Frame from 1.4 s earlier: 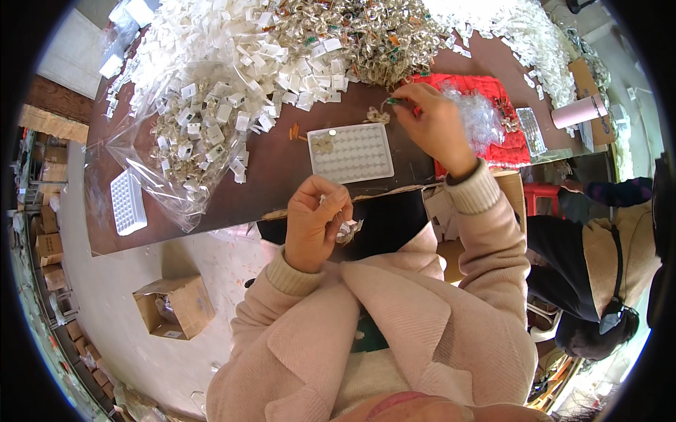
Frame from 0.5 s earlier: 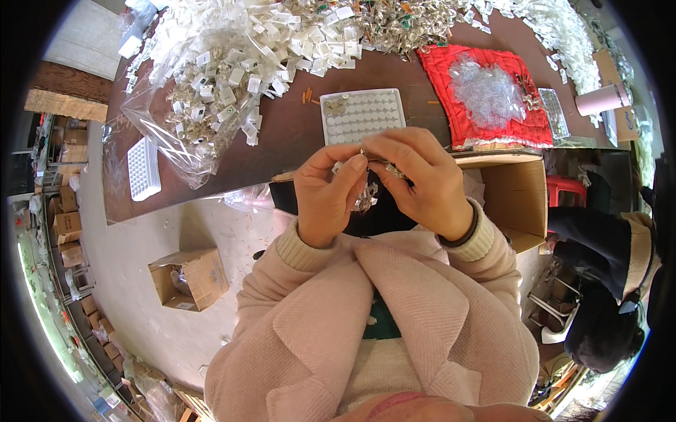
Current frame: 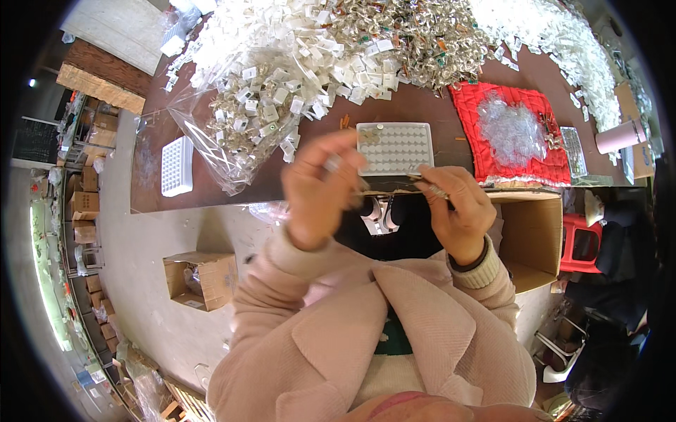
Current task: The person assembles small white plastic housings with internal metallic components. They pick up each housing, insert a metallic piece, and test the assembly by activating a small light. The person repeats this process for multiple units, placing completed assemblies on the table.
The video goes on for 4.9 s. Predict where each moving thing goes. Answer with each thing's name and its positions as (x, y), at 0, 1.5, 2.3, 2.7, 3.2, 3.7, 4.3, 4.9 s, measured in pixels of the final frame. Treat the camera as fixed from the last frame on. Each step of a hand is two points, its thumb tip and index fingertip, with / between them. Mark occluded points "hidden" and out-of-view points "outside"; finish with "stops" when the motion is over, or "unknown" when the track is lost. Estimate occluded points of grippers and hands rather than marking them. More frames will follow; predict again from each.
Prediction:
metal clasp with LED insert: (434, 190) (437, 192) (428, 188) (419, 205) (403, 217) (407, 205) (406, 205) (378, 206)
white hinged plastic housing: hidden hidden (366, 166) (376, 189) (366, 183) (368, 181) (366, 182) (363, 178)
left hand: (347, 150)/(346, 134) (300, 153)/(293, 146) (357, 178)/(360, 164) (383, 208)/(370, 189) (374, 208)/(359, 193) (374, 204)/(358, 195) (374, 203)/(357, 195) (358, 198)/(350, 187)
right hand: (425, 183)/(426, 167) (426, 191)/(429, 181) (410, 191)/(413, 181) (401, 201)/(403, 190) (390, 217)/(389, 197) (390, 209)/(399, 198) (388, 205)/(402, 192) (376, 209)/(385, 185)

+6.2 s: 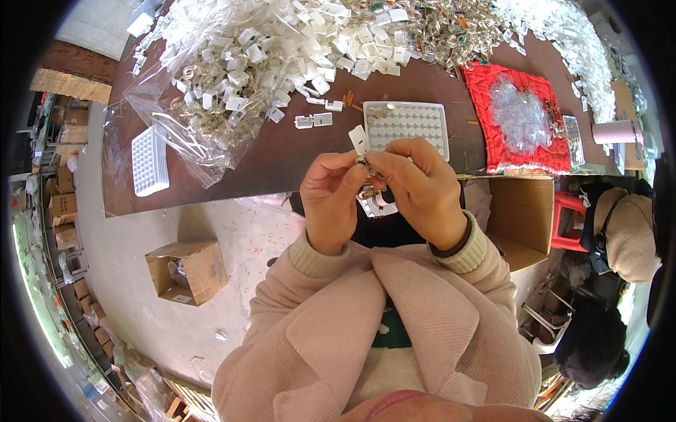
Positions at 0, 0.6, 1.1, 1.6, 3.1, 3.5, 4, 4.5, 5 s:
metal clasp with LED insert: (369, 190) (375, 200) (365, 193) (363, 191) (379, 218) (387, 222) (388, 224) (420, 213) (417, 216)
white hinged plastic housing: (361, 148) (377, 170) (356, 148) (352, 145) (383, 183) (384, 186) (385, 187) (419, 183) (420, 186)
left hand: (357, 171)/(353, 156) (362, 170)/(367, 159) (344, 160)/(351, 153) (340, 158)/(345, 150) (362, 183)/(371, 172) (359, 181)/(373, 171) (370, 185)/(380, 178) (406, 174)/(414, 177) (405, 183)/(410, 171)
right hand: (383, 176)/(375, 157) (390, 174)/(384, 157) (391, 140)/(382, 121) (380, 126)/(379, 117) (395, 180)/(397, 171) (397, 199)/(397, 185) (402, 208)/(404, 192) (507, 151)/(508, 145) (440, 192)/(438, 171)

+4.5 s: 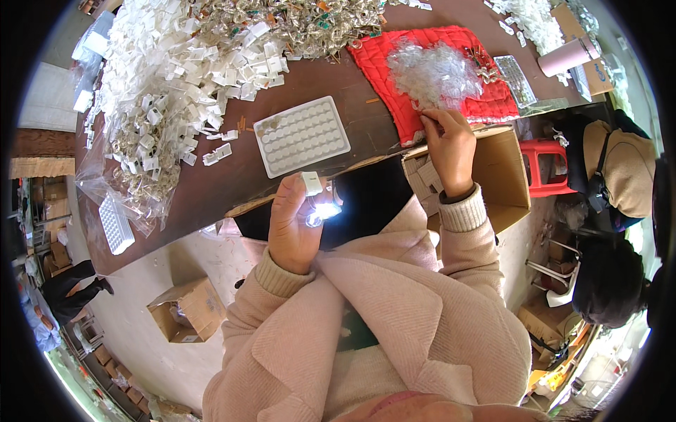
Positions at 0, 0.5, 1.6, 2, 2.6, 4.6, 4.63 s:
metal clasp with LED insert: (321, 213) (317, 217) (253, 207) hidden hidden hidden hidden
white hinged plastic housing: (312, 184) (312, 187) (233, 188) hidden hidden hidden hidden
white hinged plastic housing: hidden hidden (229, 135) (223, 169) (228, 173) (285, 183) (286, 179)
left hand: (294, 180)/(306, 179) (297, 189)/(302, 175) (229, 186)/(233, 172) (237, 176)/(238, 166) (232, 182)/(241, 170) (300, 198)/(289, 181) (301, 196)/(291, 182)
right hand: (429, 116)/(429, 109) (339, 186)/(316, 168) (246, 135)/(239, 132) (249, 177)/(233, 164) (277, 41)/(272, 34) (317, 189)/(312, 182) (319, 189)/(315, 184)

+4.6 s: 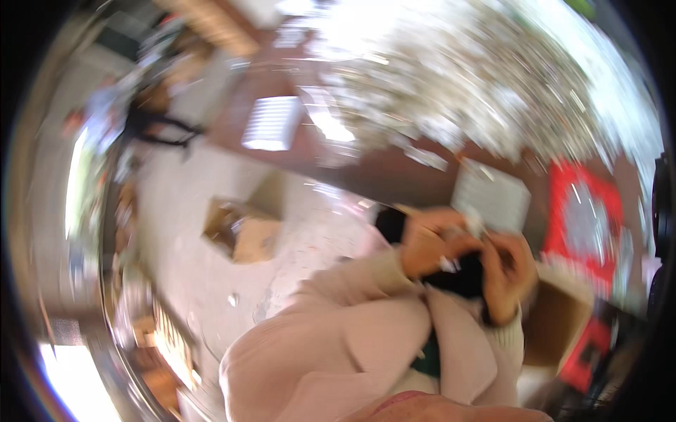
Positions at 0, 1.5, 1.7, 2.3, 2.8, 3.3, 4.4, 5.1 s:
white hinged plastic housing: (474, 223) (454, 201) (454, 203) (450, 195) (450, 191) (456, 192) (451, 190) (452, 199)
left hand: (472, 242)/(471, 226) (446, 220)/(444, 206) (446, 220)/(444, 206) (440, 206)/(442, 199) (439, 199)/(443, 193) (443, 200)/(448, 193) (438, 197)/(444, 192) (440, 205)/(446, 201)
right hand: (486, 246)/(488, 241) (459, 232)/(466, 213) (464, 232)/(476, 213) (465, 224)/(469, 207) (487, 181)/(487, 176) (475, 200)/(476, 193) (485, 175)/(479, 165) (460, 218)/(461, 206)

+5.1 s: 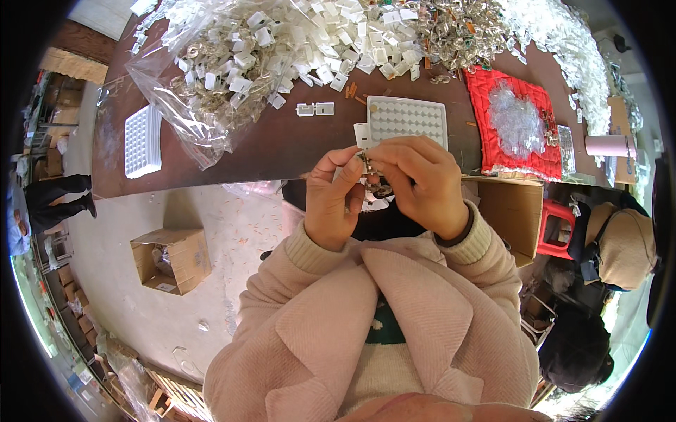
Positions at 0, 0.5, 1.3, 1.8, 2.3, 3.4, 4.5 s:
white hinged plastic housing: (363, 147) (388, 163) (386, 175) (419, 177) (423, 179) (405, 183) (417, 186)
metal clasp with LED insert: (378, 188) (390, 209) (390, 209) (420, 207) (418, 207) (398, 208) (409, 214)
left hand: (352, 158)/(356, 150) (371, 170)/(382, 160) (368, 167)/(382, 165) (407, 169)/(416, 168) (409, 178)/(413, 165) (398, 180)/(398, 167) (407, 181)/(407, 169)
right hand: (381, 165)/(377, 152) (393, 156)/(386, 145) (404, 194)/(407, 177) (494, 144)/(497, 137) (442, 174)/(446, 171) (492, 152)/(496, 153) (432, 186)/(440, 184)

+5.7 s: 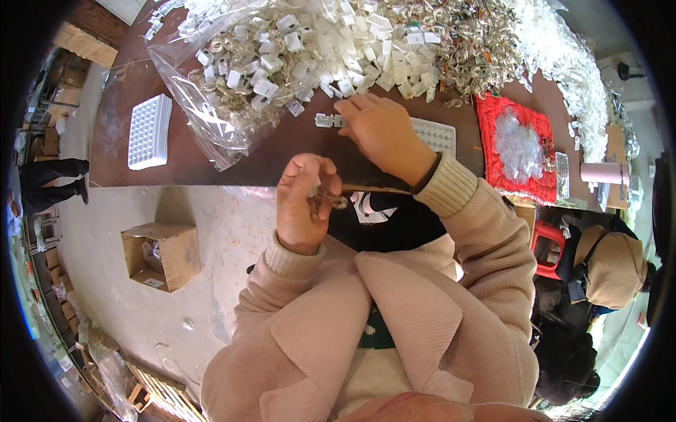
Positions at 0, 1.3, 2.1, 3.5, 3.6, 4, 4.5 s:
white hinged plastic housing: (331, 120) (354, 147) (346, 144) (368, 164) (372, 166) (394, 177) (403, 183)
metal clasp with green piece: hidden hidden outside (538, 87) (531, 89) (543, 94) (543, 94)
small metal clasp: hidden hidden hidden hidden hidden (488, 85) (505, 122)
left hand: (305, 161)/(315, 164) (345, 156)/(356, 143) (337, 152)/(348, 144) (359, 169)/(368, 156) (362, 172)/(371, 160) (382, 181)/(391, 171) (394, 190)/(401, 179)
right hand: (346, 130)/(342, 112) (379, 97)/(387, 88) outside (524, 82)/(525, 91) (525, 83)/(528, 90) (490, 95)/(491, 88) (511, 122)/(514, 113)

